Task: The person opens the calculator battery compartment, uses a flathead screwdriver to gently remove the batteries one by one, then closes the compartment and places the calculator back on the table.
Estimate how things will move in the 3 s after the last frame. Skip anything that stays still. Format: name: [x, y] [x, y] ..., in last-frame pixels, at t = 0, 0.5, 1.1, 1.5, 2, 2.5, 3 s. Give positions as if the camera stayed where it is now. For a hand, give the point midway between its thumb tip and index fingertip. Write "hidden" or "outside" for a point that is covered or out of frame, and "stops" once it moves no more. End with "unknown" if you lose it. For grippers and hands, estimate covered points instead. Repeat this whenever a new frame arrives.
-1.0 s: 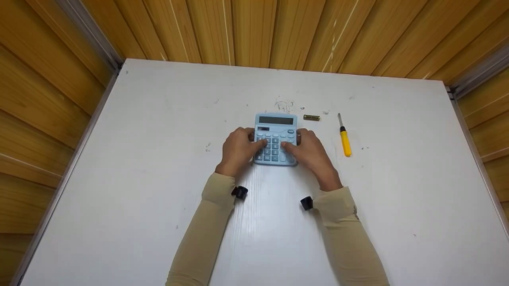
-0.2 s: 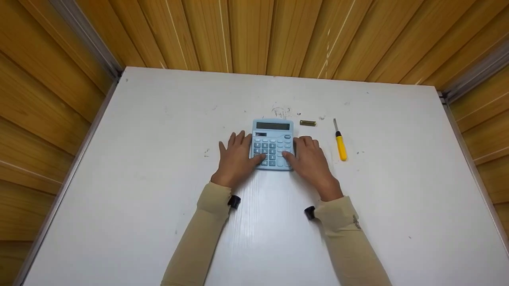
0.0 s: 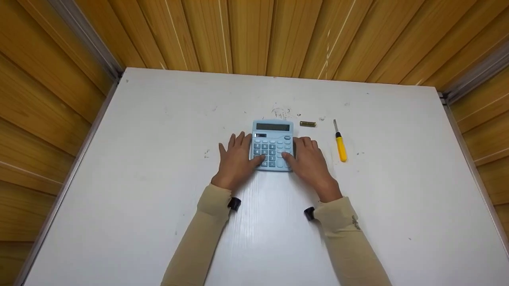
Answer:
light blue calculator: [272, 145] [271, 144] [268, 135] stops
left hand: [261, 147] [261, 146] [258, 136] stops
right hand: [293, 149] [292, 147] [289, 137] stops

